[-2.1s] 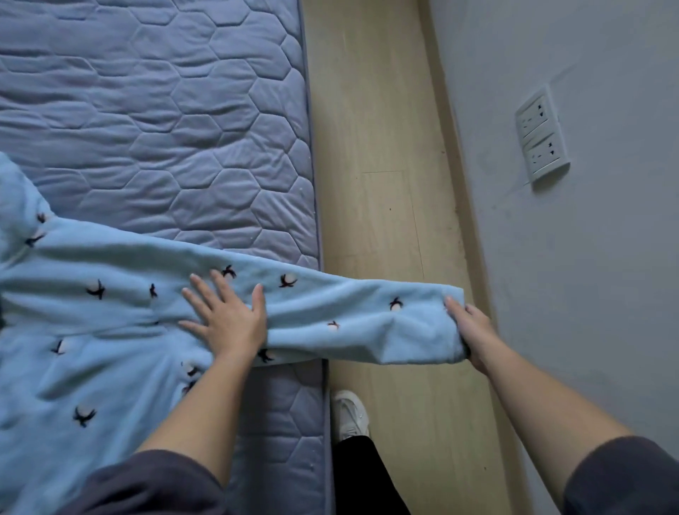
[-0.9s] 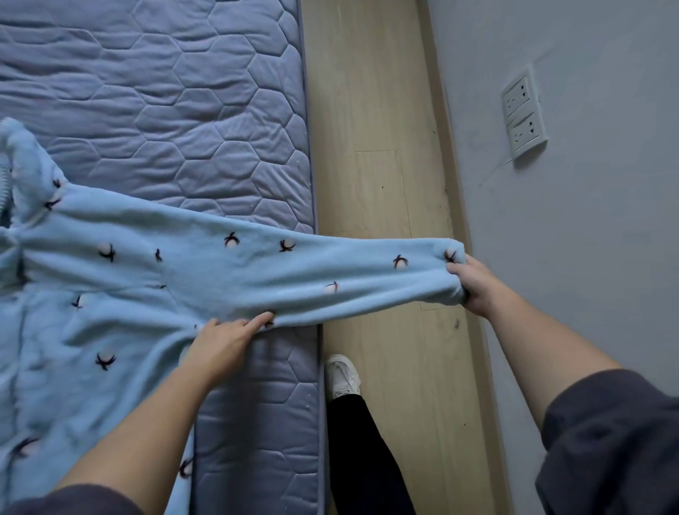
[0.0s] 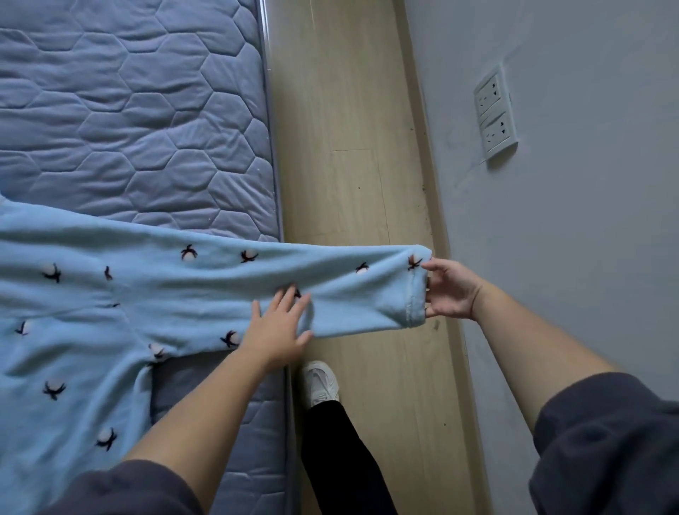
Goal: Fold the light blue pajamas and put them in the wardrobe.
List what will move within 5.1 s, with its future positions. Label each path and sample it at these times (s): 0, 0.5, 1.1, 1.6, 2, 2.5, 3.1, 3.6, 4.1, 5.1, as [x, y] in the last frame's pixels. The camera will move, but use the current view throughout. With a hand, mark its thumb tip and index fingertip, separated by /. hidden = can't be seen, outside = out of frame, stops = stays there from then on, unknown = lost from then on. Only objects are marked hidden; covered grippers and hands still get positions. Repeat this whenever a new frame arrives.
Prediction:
light blue patterned pajama top: [58, 356] outside outside outside outside outside [6, 399] [12, 392] [11, 388] outside
left hand: [311, 325]/[307, 291] [317, 297]/[334, 286] [290, 327]/[302, 320] [197, 368]/[224, 327] outside/[14, 401] outside outside [108, 356]/[86, 315] [134, 348]/[111, 311] outside
right hand: [416, 267]/[400, 272] [364, 279]/[347, 273] [296, 322]/[320, 318] [267, 344]/[262, 334] [5, 467]/outside outside [112, 398]/[131, 343] [149, 364]/[151, 313] [102, 236]/[101, 241] outside

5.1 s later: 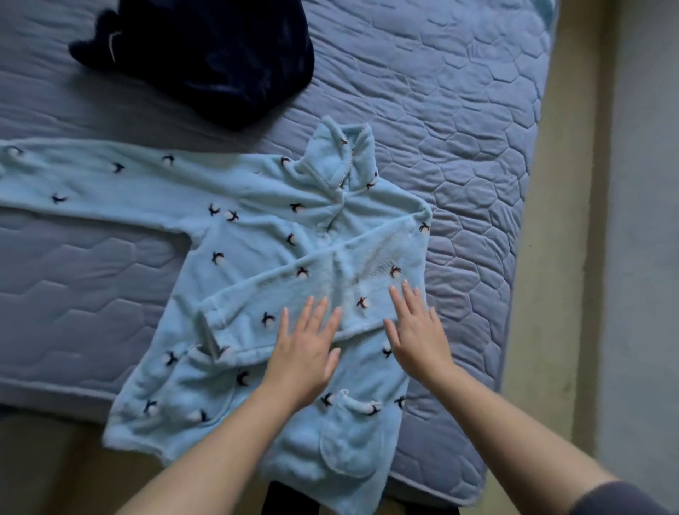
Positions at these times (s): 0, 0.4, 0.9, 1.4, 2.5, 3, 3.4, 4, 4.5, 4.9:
light blue patterned pajama top: [308, 295] [308, 295] [308, 295] [308, 295] [281, 302] [307, 303] [314, 302] [322, 296] [319, 293] [313, 287]
left hand: [338, 343]/[336, 301] [268, 362]/[263, 318] [135, 354]/[132, 318] [20, 210]/outside [137, 269]/[170, 257] [304, 428]/[331, 417] [234, 362]/[252, 350] [263, 193]/[251, 182] [248, 177]/[244, 185] [225, 227]/[229, 208]
right hand: [386, 316]/[393, 283] [329, 345]/[338, 309] [231, 351]/[243, 315] [99, 235]/[103, 204] [164, 170]/[152, 187] [377, 355]/[345, 357] [349, 359]/[368, 346] [293, 209]/[306, 204] [289, 186]/[290, 178] [249, 174]/[255, 186]

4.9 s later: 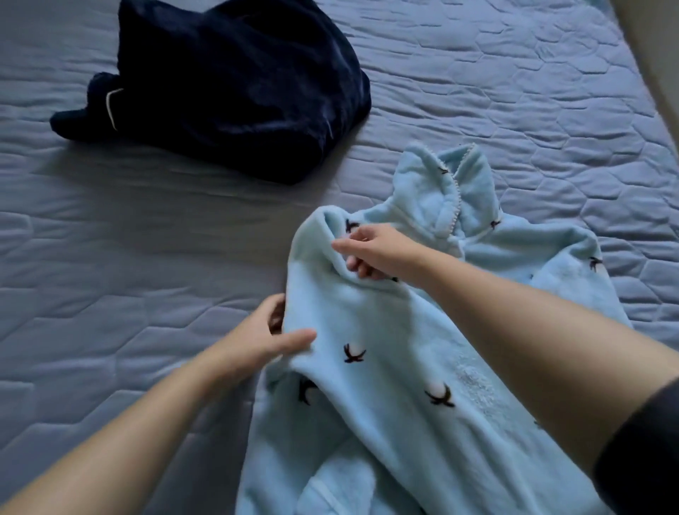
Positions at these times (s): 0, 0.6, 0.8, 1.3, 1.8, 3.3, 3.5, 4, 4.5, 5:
light blue patterned pajama top: [440, 393] [422, 376] [424, 376] [425, 380] [425, 380] [503, 498] [546, 464] [466, 253] [446, 261] [463, 451]
left hand: [320, 334]/[307, 298] [235, 360]/[257, 352] [234, 365]/[254, 356] [289, 342]/[267, 294] [319, 330]/[297, 286] outside outside/[234, 493] [361, 232]/[312, 206] [337, 352]/[355, 314] outside
right hand: [332, 240]/[345, 256] [303, 227]/[291, 220] [316, 236]/[301, 221] [327, 239]/[341, 204] [461, 274]/[471, 240] outside outside [615, 259]/[629, 232] [534, 342]/[507, 306] outside

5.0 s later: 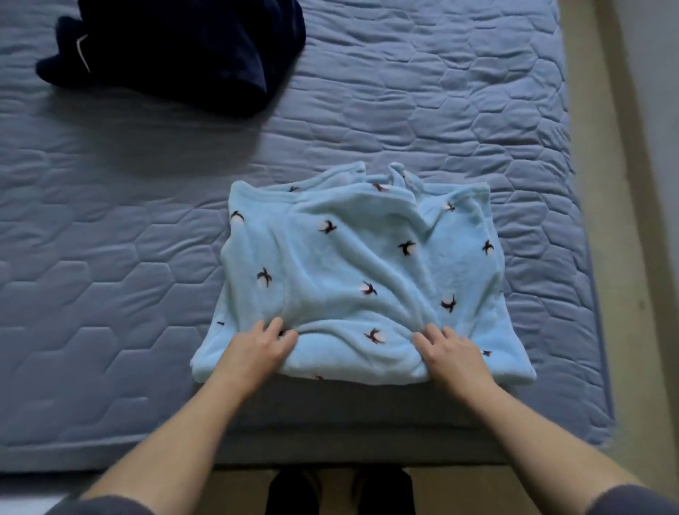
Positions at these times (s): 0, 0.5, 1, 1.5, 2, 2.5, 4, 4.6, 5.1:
light blue patterned pajama top: [363, 287] [357, 294] [358, 293] [358, 296] [359, 293] [364, 288] [351, 290] [353, 292] [364, 234]
left hand: [274, 344]/[275, 346] [211, 343]/[207, 363] [232, 285]/[219, 295] [236, 231]/[231, 248] [244, 202]/[242, 209] [300, 207]/[283, 171] [303, 350]/[307, 345] [353, 349]/[358, 342] [265, 261]/[284, 264]
right hand: [432, 369]/[421, 346] [497, 345]/[505, 355] [490, 307]/[492, 317] [479, 241]/[477, 242] [490, 212]/[493, 215] [429, 216]/[439, 182] [355, 230]/[363, 190] [354, 229]/[358, 212] [426, 135]/[422, 141]

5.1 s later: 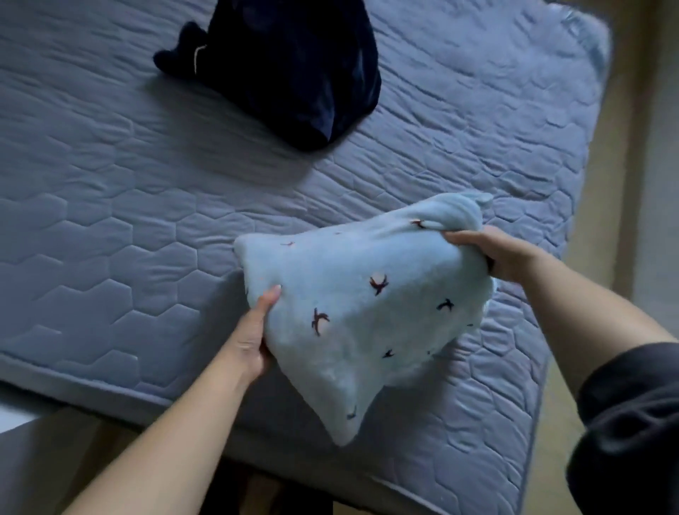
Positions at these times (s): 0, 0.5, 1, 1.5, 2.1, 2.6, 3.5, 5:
light blue patterned pajama top: [366, 292] [440, 165] [371, 326] [364, 322] [369, 292] [375, 297] [373, 296] [369, 294]
left hand: [285, 288]/[296, 291] [345, 177]/[339, 181] [311, 321]/[297, 303] [312, 299]/[318, 287] [323, 212]/[298, 224] [327, 293]/[303, 270] [355, 294]/[361, 260] [338, 266]/[313, 231]
right hand: [439, 237]/[437, 235] [495, 274]/[502, 254] [431, 386]/[437, 379] [426, 343]/[428, 328] [450, 289]/[463, 292] [446, 336]/[440, 350] [373, 308]/[387, 278] [423, 311]/[464, 309]

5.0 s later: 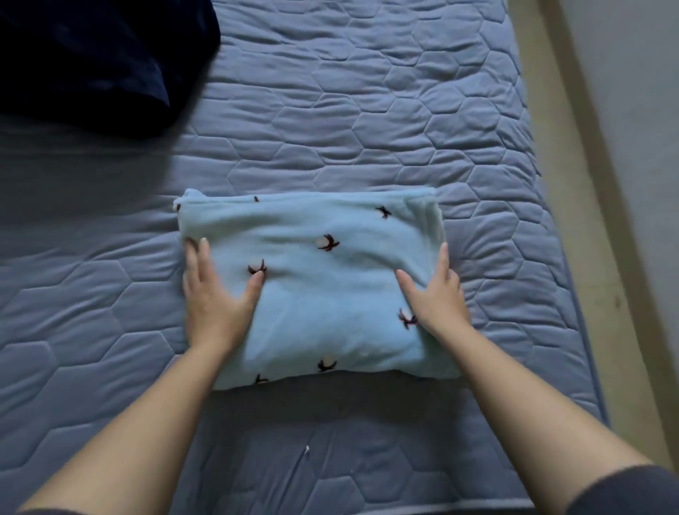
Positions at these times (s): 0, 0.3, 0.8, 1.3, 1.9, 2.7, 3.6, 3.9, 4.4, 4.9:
light blue patterned pajama top: [320, 285] [318, 287] [361, 368] hidden hidden hidden hidden hidden hidden hidden
left hand: [259, 269]/[201, 238] [236, 292]/[237, 305] [47, 325]/[128, 300] unknown
right hand: [398, 272]/[446, 244] [412, 296]/[414, 304] [662, 474]/[602, 418] unknown

